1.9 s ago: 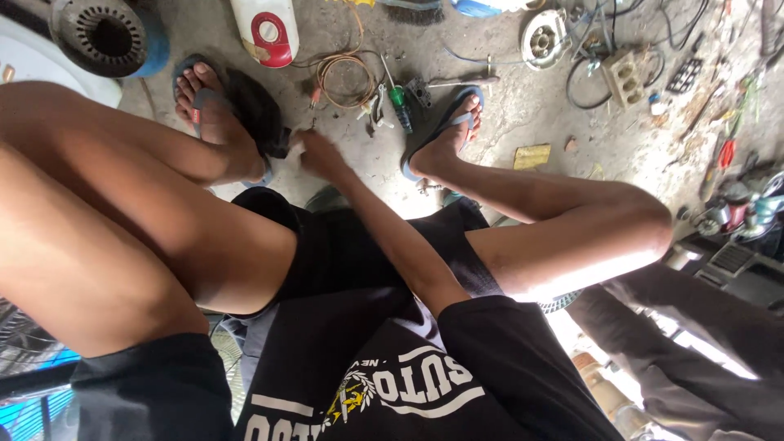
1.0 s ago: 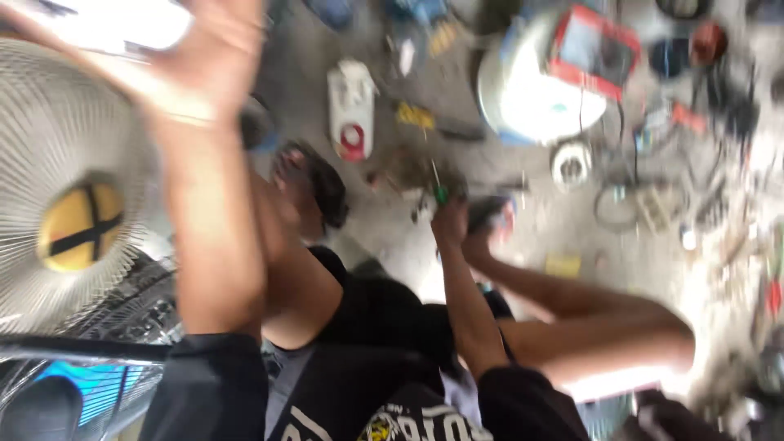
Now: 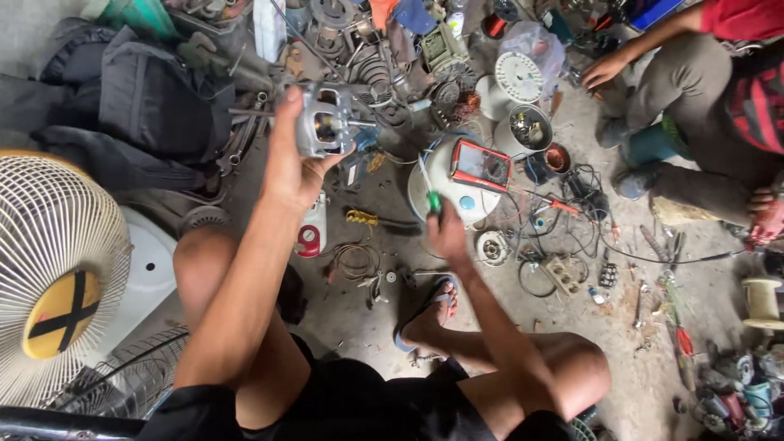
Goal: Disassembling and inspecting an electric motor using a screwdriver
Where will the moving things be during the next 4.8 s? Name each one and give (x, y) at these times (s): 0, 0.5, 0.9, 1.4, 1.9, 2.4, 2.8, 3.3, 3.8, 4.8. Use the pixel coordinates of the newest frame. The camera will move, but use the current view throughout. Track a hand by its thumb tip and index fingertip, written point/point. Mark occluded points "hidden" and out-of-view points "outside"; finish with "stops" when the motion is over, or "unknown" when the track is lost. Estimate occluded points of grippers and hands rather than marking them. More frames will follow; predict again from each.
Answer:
silver electric motor: (325, 120) (343, 144) (356, 152) (358, 154) (358, 153) (360, 153) (357, 157) (352, 152) stops
green-handled screwdriver: (434, 201) (426, 186) (429, 189) (426, 196) (424, 196) (420, 202) (420, 199) (419, 187) (416, 178) (408, 187)
left hand: (297, 88)/(320, 100) (340, 110)/(329, 134) (358, 117)/(342, 137) (361, 119)/(342, 140) (363, 119)/(339, 138) (364, 124)/(337, 138) (363, 129)/(339, 144) (354, 119)/(335, 142) (350, 108)/(329, 133) (348, 114)/(329, 139)
right hand: (426, 218)/(435, 199) (432, 206)/(439, 184) (431, 204)/(438, 186) (427, 209)/(432, 193) (426, 205)/(423, 182) (428, 201)/(427, 205) (427, 200)/(434, 203) (422, 196)/(421, 190) (415, 191)/(413, 172) (410, 190)/(404, 185)

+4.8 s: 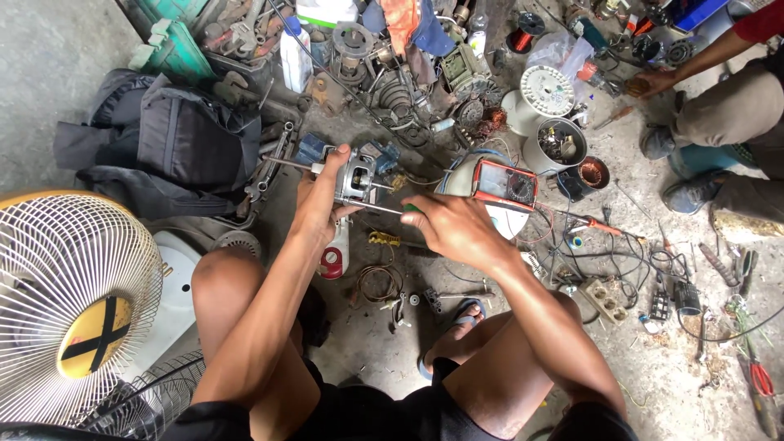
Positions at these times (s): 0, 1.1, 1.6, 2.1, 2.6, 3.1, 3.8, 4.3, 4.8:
silver electric motor: (352, 175) (353, 180) (351, 179) (356, 182) (357, 182) (359, 185) (362, 183) (355, 221) (349, 219)
green-handled screwdriver: (410, 213) (413, 211) (413, 211) (417, 216) (416, 215) (418, 218) (428, 216) (416, 262) (405, 265)
left hand: (347, 144)/(335, 167) (351, 143)/(339, 167) (347, 145)/(336, 169) (353, 148)/(340, 172) (354, 149)/(341, 173) (355, 151)/(341, 174) (357, 148)/(349, 166) (348, 183)/(334, 197) (341, 189)/(330, 204)
right hand: (412, 217)/(407, 211) (404, 221)/(404, 196) (409, 225)/(409, 200) (412, 231)/(415, 206) (409, 232)/(419, 207) (408, 234)/(416, 212) (424, 235)/(424, 205) (408, 292)/(416, 243) (413, 270)/(414, 260)

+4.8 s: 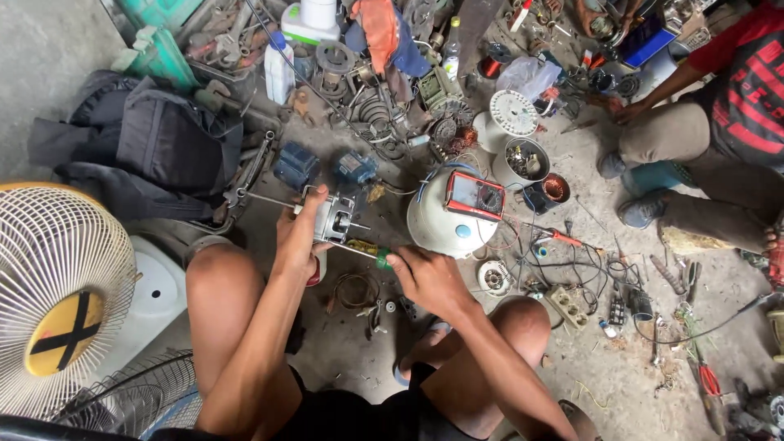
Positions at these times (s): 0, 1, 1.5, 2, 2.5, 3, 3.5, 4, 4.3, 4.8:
silver electric motor: (331, 217) (314, 209) (317, 208) (320, 212) (322, 211) (319, 211) (320, 212) (326, 218) (330, 225) (340, 220)
green-handled screwdriver: (383, 258) (366, 252) (368, 249) (370, 253) (372, 252) (371, 249) (370, 254) (371, 261) (355, 271) (364, 288)
left hand: (324, 187)/(312, 203) (306, 181)/(298, 198) (306, 181)/(299, 197) (313, 184)/(304, 200) (314, 183)/(307, 200) (310, 182)/(303, 199) (314, 185)/(305, 200) (315, 184)/(312, 203) (310, 211)/(317, 210) (322, 204)/(334, 206)
right hand: (390, 262)/(392, 255) (369, 248)/(360, 241) (375, 249)/(372, 248) (377, 247)/(382, 259) (376, 250)/(381, 265) (373, 259)/(375, 249) (363, 270)/(370, 248) (358, 264)/(354, 252) (353, 274)/(346, 265) (345, 261)/(340, 283)

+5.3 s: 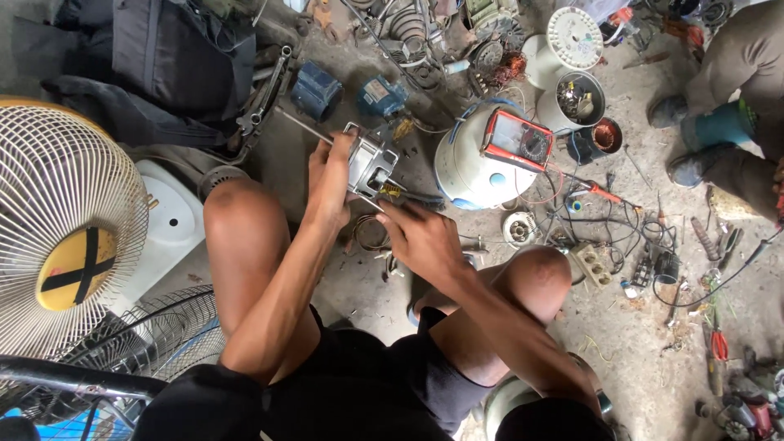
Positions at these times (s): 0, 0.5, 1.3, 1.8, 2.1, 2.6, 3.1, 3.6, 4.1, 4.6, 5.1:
silver electric motor: (366, 164) (373, 172) (376, 166) (354, 144) (356, 140) (348, 144) (343, 146) (352, 151) (346, 160) (342, 156) (349, 150)
green-handled screwdriver: (392, 218) (385, 226) (408, 252) (427, 216) (437, 198) (420, 211) (430, 191) (426, 189) (392, 224) (380, 226) (383, 227)
left hand: (354, 133)/(353, 147) (351, 152)/(355, 148) (364, 142)/(377, 153) (322, 115)/(350, 126) (341, 117)/(337, 132) (339, 119)/(324, 136) (326, 112)/(338, 137) (333, 121)/(348, 145) (338, 122)/(334, 128) (321, 136)/(329, 150) (327, 127)/(346, 147)
right hand: (383, 220)/(378, 209) (384, 228)/(375, 217) (376, 207)/(374, 226) (446, 177)/(433, 185) (478, 167)/(460, 176) (416, 229)/(413, 166) (430, 207)/(427, 182) (429, 201)/(428, 178) (385, 237)/(388, 211) (379, 236)/(364, 219) (380, 236)/(373, 211)

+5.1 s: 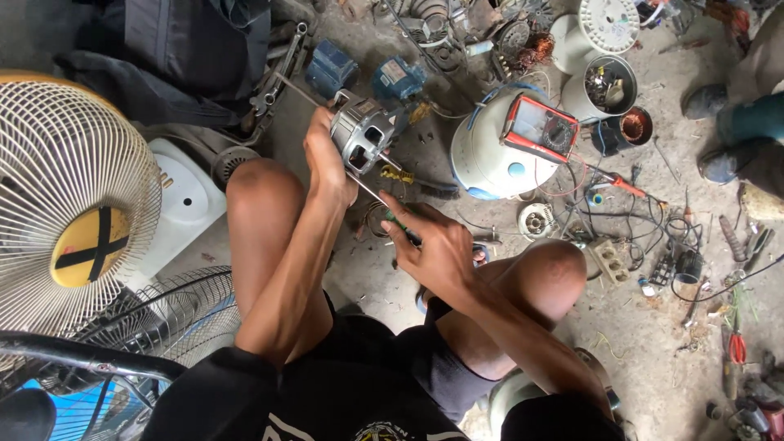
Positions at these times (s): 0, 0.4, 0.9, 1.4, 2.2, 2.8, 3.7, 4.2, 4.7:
silver electric motor: (361, 135) (367, 130) (348, 140) (371, 158) (328, 140) (333, 141) (354, 148) (361, 153) (368, 154)
green-handled screwdriver: (394, 217) (406, 214) (475, 180) (456, 165) (423, 202) (425, 201) (420, 211) (426, 209) (421, 217)
left hand: (339, 110)/(358, 131) (346, 106)/(360, 124) (324, 113)/(352, 118) (335, 124)/(393, 126) (274, 114)/(349, 103) (281, 106)/(344, 96) (326, 126)/(348, 104) (334, 136)/(357, 101) (340, 135)/(360, 101)
right hand: (391, 225)/(384, 200) (393, 226)/(389, 195) (460, 193)/(465, 153) (441, 178)/(450, 142) (423, 213)/(417, 190) (424, 213)/(419, 189) (425, 202)/(409, 197) (409, 226)/(411, 188) (413, 219)/(409, 182)

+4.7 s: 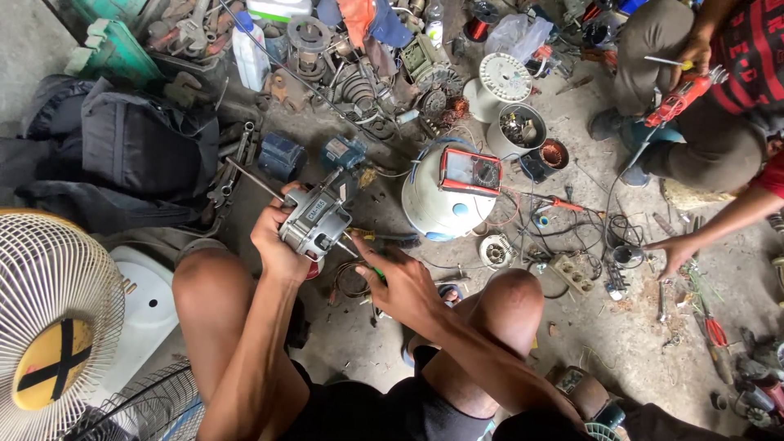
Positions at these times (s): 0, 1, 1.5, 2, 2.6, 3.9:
silver electric motor: (315, 223) (297, 226) (303, 232) (311, 233) (320, 235) (268, 217)
green-handled screwdriver: (370, 267) (379, 267) (386, 260) (383, 261) (385, 268) hidden
left hand: (286, 212)/(301, 181) (266, 207)/(288, 192) (274, 222)/(293, 191) (286, 226)/(305, 194) (292, 226)/(312, 198) (237, 204)/(243, 199)
right hand: (363, 270)/(353, 240) (360, 273)/(349, 236) (371, 266)/(361, 236) (374, 269)/(366, 240) (377, 279)/(366, 244) (381, 328)/(384, 319)

